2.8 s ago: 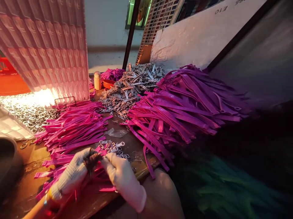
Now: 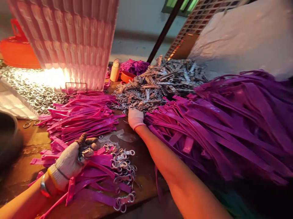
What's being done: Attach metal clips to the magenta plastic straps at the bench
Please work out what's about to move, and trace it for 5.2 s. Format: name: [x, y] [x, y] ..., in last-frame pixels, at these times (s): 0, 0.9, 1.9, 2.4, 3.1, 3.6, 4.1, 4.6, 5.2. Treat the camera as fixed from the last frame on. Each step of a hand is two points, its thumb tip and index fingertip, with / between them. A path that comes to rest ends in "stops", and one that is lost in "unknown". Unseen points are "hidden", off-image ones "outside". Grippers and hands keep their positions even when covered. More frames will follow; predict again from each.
magenta plastic strap: hidden [107, 131] [98, 154] hidden hidden hidden hidden hidden hidden
magenta plastic strap: hidden hidden hidden hidden [88, 164] outside outside outside outside
metal ring clip: hidden hidden hidden hidden [96, 198] outside outside hidden hidden
left hand: [87, 138]/[94, 140] [91, 148]/[92, 148] [96, 155]/[91, 163] [81, 148]/[89, 144] [80, 147]/[80, 147] [72, 206]/[68, 216] [51, 214]/[66, 200] outside outside
right hand: [133, 113]/[131, 112] [115, 128]/[113, 124] [95, 163]/[97, 169] [102, 127]/[105, 127] [98, 199]/[100, 211] outside outside outside outside

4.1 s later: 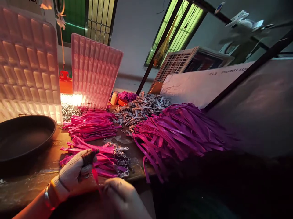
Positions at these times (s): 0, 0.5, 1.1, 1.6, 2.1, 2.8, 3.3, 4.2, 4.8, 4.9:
magenta plastic strap: [95, 175] [94, 196] [77, 185] [68, 198] [55, 216] [83, 174] [84, 171] [100, 154] hidden hidden
metal ring clip: [104, 190] hidden hidden hidden hidden hidden hidden [109, 158] hidden hidden
left hand: [95, 152]/[97, 155] [97, 180]/[91, 194] [83, 197]/[80, 203] outside outside [95, 182]/[93, 200] [93, 176]/[89, 192] [90, 158]/[92, 149] [106, 137]/[106, 138] [107, 133]/[106, 139]
right hand: [106, 182]/[101, 182] [100, 179]/[95, 178] [87, 193]/[83, 193] unknown

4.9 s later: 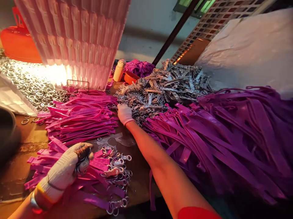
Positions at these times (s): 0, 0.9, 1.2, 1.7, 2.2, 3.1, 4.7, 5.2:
magenta plastic strap: hidden [85, 199] [89, 198] [90, 191] [96, 168] [96, 167] hidden hidden
metal ring clip: [82, 163] [90, 179] hidden hidden hidden [99, 162] hidden hidden
left hand: [92, 146]/[92, 153] [88, 178]/[81, 189] [92, 197]/[86, 198] unknown
right hand: [119, 110]/[119, 108] [94, 175]/[85, 171] [96, 183]/[98, 192] [96, 187]/[103, 195] [98, 174]/[99, 176] [103, 163]/[98, 160] [124, 121]/[127, 120] [125, 120]/[123, 119]

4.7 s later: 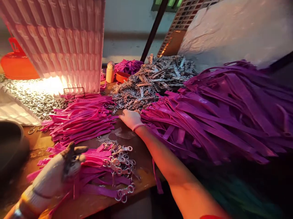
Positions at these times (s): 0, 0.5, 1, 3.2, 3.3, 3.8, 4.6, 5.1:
magenta plastic strap: [112, 117] [113, 120] [84, 171] [78, 175] [72, 175] [84, 202] [90, 201] [84, 205]
metal ring clip: hidden [81, 160] [82, 170] [93, 209] outside hidden hidden [90, 174]
right hand: [120, 117]/[123, 117] [121, 117]/[120, 116] [87, 169]/[79, 164] [100, 213]/outside outside [84, 173]/[82, 170] [91, 174]/[94, 165] [93, 176]/[99, 171]

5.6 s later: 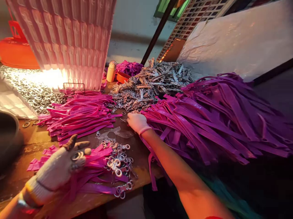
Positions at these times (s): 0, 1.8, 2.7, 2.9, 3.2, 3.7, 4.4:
magenta plastic strap: hidden [86, 165] [92, 161] [98, 149] [97, 152] hidden hidden
magenta plastic strap: hidden hidden hidden hidden hidden [94, 140] [89, 163]
metal ring clip: hidden [85, 155] [93, 149] hidden hidden hidden hidden
right hand: [127, 120]/[128, 120] [90, 156]/[84, 154] [93, 150]/[98, 153] [102, 129]/[103, 134] [104, 125]/[104, 124] [102, 138]/[101, 142] [97, 157]/[93, 156]

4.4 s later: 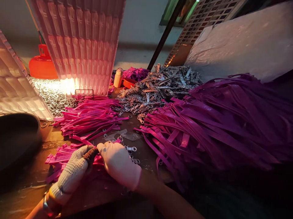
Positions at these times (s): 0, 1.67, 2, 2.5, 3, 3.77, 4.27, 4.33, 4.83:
magenta plastic strap: [98, 158] [93, 156] [96, 159] [95, 165] hidden hidden hidden hidden hidden
magenta plastic strap: [94, 136] [94, 136] [94, 136] [94, 136] [93, 141] [85, 169] [83, 167] [84, 167] [92, 166]
metal ring clip: hidden hidden hidden hidden [78, 159] [77, 157] [84, 151] [88, 150] [92, 151]
left hand: [100, 149]/[97, 157] [97, 161]/[97, 161] [95, 162]/[97, 168] [80, 160]/[81, 163] [72, 136]/[88, 139] [83, 150]/[85, 140] [84, 146]/[85, 148] [84, 145]/[84, 142] [95, 156]/[92, 141]
right hand: [105, 153]/[101, 153] [100, 154]/[95, 149] [101, 161]/[102, 158] [108, 170]/[117, 164] [106, 133]/[102, 135] [88, 156]/[76, 148] [86, 153]/[81, 146] [88, 152]/[82, 144] [91, 154]/[84, 143]

